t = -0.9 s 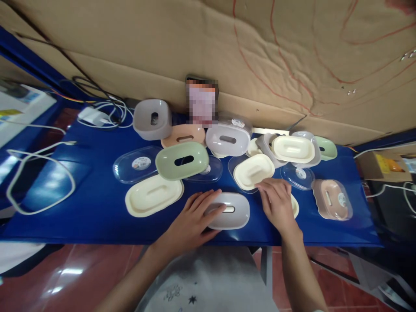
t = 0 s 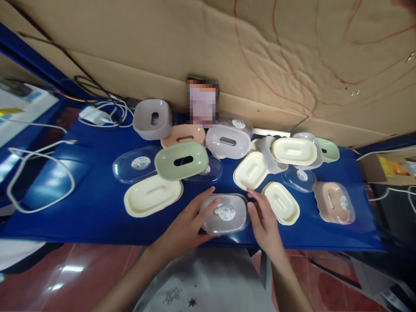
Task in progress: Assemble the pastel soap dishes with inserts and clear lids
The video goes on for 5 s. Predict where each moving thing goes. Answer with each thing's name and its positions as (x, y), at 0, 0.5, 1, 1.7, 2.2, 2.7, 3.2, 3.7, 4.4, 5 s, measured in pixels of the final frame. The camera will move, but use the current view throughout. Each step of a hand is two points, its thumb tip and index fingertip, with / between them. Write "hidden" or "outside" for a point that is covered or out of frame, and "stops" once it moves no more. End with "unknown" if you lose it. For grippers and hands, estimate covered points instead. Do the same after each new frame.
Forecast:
cream oval soap dish base: (281, 203) (281, 203) (281, 203) (247, 214) (221, 201) (216, 197) (215, 202) hidden hidden hidden
cream oval soap dish base: (251, 171) (251, 171) (251, 171) (251, 171) (254, 176) (259, 192) stops
lavender-gray slotted soap dish: (224, 215) (219, 217) (240, 221) (313, 212) stops
green slotted soap dish: (182, 160) (182, 160) (182, 160) (182, 160) (182, 160) (182, 160) (183, 160) (216, 205) (205, 221) (213, 208)
clear lid with sticker: (226, 212) (219, 214) (243, 219) (317, 211) stops
clear lid with sticker: (205, 170) (205, 170) (205, 170) (205, 170) (205, 170) (205, 170) (205, 170) (205, 170) (198, 169) (215, 205)
left hand: (213, 229)/(220, 200) (214, 231)/(214, 198) (227, 239)/(219, 199) (237, 231)/(243, 228) (213, 216)/(216, 212) (215, 216)/(218, 209) (178, 182)/(185, 172) (204, 222)/(212, 217) (196, 239)/(202, 234) (206, 225)/(205, 194)
right hand: (252, 205)/(248, 190) (221, 236)/(215, 215) (244, 239)/(248, 217) (304, 219)/(329, 208) (252, 199)/(245, 190) (247, 210)/(243, 198) (228, 221)/(219, 213) (229, 223)/(220, 215) (207, 186)/(199, 164) (228, 226)/(220, 214)

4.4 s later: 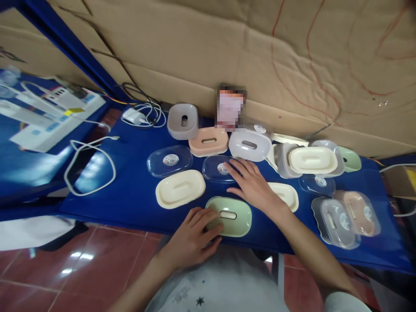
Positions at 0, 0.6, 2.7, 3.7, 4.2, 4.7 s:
cream oval soap dish base: (281, 197) (281, 197) (246, 201) hidden hidden hidden
lavender-gray slotted soap dish: (285, 160) (285, 160) (285, 160) (245, 202) (238, 203) (240, 203)
green slotted soap dish: (228, 216) (236, 205) (388, 227) stops
clear lid with sticker: (221, 168) (237, 203) (392, 226) stops
left hand: (217, 233)/(223, 228) (225, 221)/(228, 192) (232, 213)/(237, 211) (230, 213)/(240, 202) (164, 178)/(161, 161) (167, 167)/(157, 156)
right hand: (227, 185)/(222, 163) (246, 224)/(241, 211) (351, 224)/(360, 209) (260, 224)/(249, 212) (252, 226)/(246, 212) (253, 223)/(247, 210)

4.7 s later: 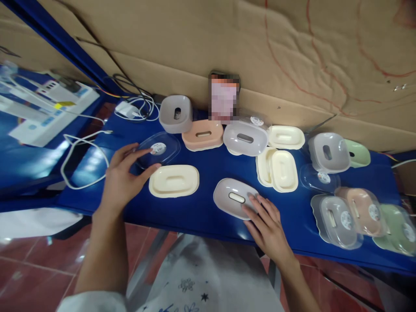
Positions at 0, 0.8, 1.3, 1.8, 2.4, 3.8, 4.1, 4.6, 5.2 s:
cream oval soap dish base: (174, 181) (174, 181) (174, 181) (174, 181) (174, 181) (174, 181) (174, 181) (220, 190) hidden
lavender-gray slotted soap dish: (237, 198) (243, 195) (246, 195) (246, 199) (248, 201) (138, 157) (135, 159) stops
lavender-gray slotted soap dish: (245, 139) (245, 139) (245, 139) (245, 139) (245, 139) (245, 139) (245, 138) (240, 171) (217, 189)
clear lid with sticker: (158, 150) (225, 187) (245, 193) (246, 198) (247, 199) (135, 154) (132, 156) stops
left hand: (159, 162)/(150, 150) (213, 185)/(206, 174) (232, 192)/(240, 181) (233, 211)/(243, 186) (240, 219)/(249, 185) (148, 172)/(117, 145) (160, 192)/(150, 176) (217, 205)/(221, 194) (207, 203)/(214, 186)
right hand: (248, 220)/(242, 206) (252, 218)/(269, 202) (252, 215)/(261, 196) (258, 219)/(262, 202) (257, 220)/(266, 203) (245, 212)/(241, 194) (250, 168)/(247, 149) (252, 194)/(245, 181) (233, 211)/(219, 203)

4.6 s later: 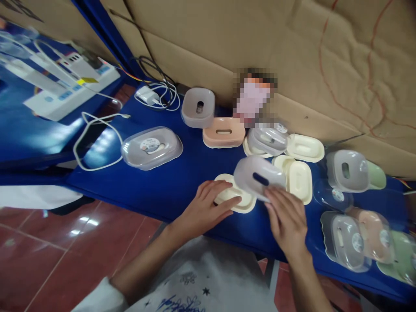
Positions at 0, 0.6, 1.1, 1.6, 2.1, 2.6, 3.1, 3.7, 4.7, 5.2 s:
cream oval soap dish base: (300, 182) (300, 182) (300, 182) (300, 182) (300, 182) (300, 182) (300, 182) (281, 183) (295, 179) (295, 179)
cream oval soap dish base: (283, 169) (283, 169) (283, 169) (283, 169) (283, 169) (283, 169) (283, 169) (283, 169) (250, 198) (250, 198)
lavender-gray slotted soap dish: (260, 178) (232, 192) (235, 192) (238, 192) (246, 208) (250, 213) (230, 209) (182, 177) stops
lavender-gray slotted soap dish: (348, 171) (348, 171) (348, 171) (348, 171) (348, 171) (348, 171) (348, 171) (348, 171) (348, 167) (277, 193)
clear lid with sticker: (333, 197) (333, 197) (333, 197) (308, 198) (287, 216) (251, 212) (230, 208) (181, 175) stops
left hand: (229, 207)/(236, 197) (219, 204)/(230, 188) (222, 205)/(234, 191) (227, 203)/(233, 191) (228, 221)/(242, 199) (233, 228)/(247, 201) (212, 222)/(219, 198) (242, 208)/(256, 197) (247, 221)/(259, 218) (236, 205)/(247, 189)
right hand: (269, 202)/(265, 188) (245, 215)/(232, 206) (306, 206)/(307, 189) (299, 202)/(307, 183) (286, 224)/(292, 207) (239, 229)/(237, 216) (235, 226)/(226, 215) (293, 211)/(287, 203) (322, 169)/(337, 159) (274, 211)/(270, 194)

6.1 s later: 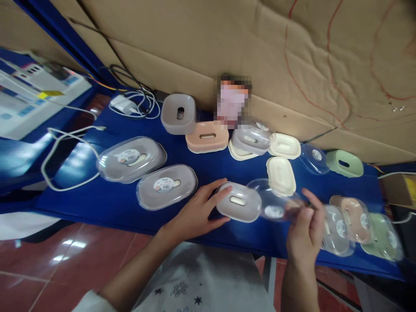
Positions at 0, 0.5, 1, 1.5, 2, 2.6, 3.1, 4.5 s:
cream oval soap dish base: (281, 176) (281, 176) (281, 176) (281, 176) (281, 176) (281, 176) (244, 193) (241, 200)
cream oval soap dish base: (285, 146) (285, 146) (285, 146) (285, 146) (285, 146) (285, 146) (285, 146) (274, 176)
lavender-gray slotted soap dish: (239, 202) (238, 203) (240, 204) (239, 210) (232, 213) (180, 204) (177, 198) (177, 198)
clear lid with sticker: (273, 201) (239, 202) (241, 205) (241, 211) (232, 214) (181, 203) (178, 197) (178, 197)
left hand: (225, 215)/(231, 188) (227, 220)/(233, 195) (227, 218)/(235, 197) (226, 227)/(232, 204) (171, 212)/(158, 195) (172, 217)/(170, 202) (238, 222)/(252, 214) (230, 215)/(232, 211)
right hand: (300, 206)/(298, 189) (243, 217)/(243, 197) (242, 220)/(245, 204) (242, 227)/(238, 213) (237, 230)/(230, 217) (216, 207)/(218, 183) (277, 197)/(277, 179) (274, 178)/(283, 159)

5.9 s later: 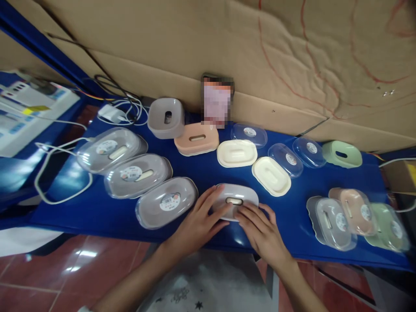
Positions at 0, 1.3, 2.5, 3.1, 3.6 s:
cream oval soap dish base: (271, 176) (271, 176) (271, 176) (271, 176) (251, 192)
lavender-gray slotted soap dish: (235, 202) (237, 201) (145, 173) (91, 157) (91, 157)
clear lid with sticker: (286, 159) (237, 199) (137, 173) (87, 151) (87, 151)
left hand: (224, 218)/(230, 205) (226, 218)/(226, 186) (147, 202)/(90, 178) (106, 189)/(24, 164) (238, 216)/(247, 202)
right hand: (244, 223)/(234, 218) (250, 219)/(243, 208) (258, 220)/(259, 208) (256, 212)/(256, 196) (273, 207)/(267, 194)

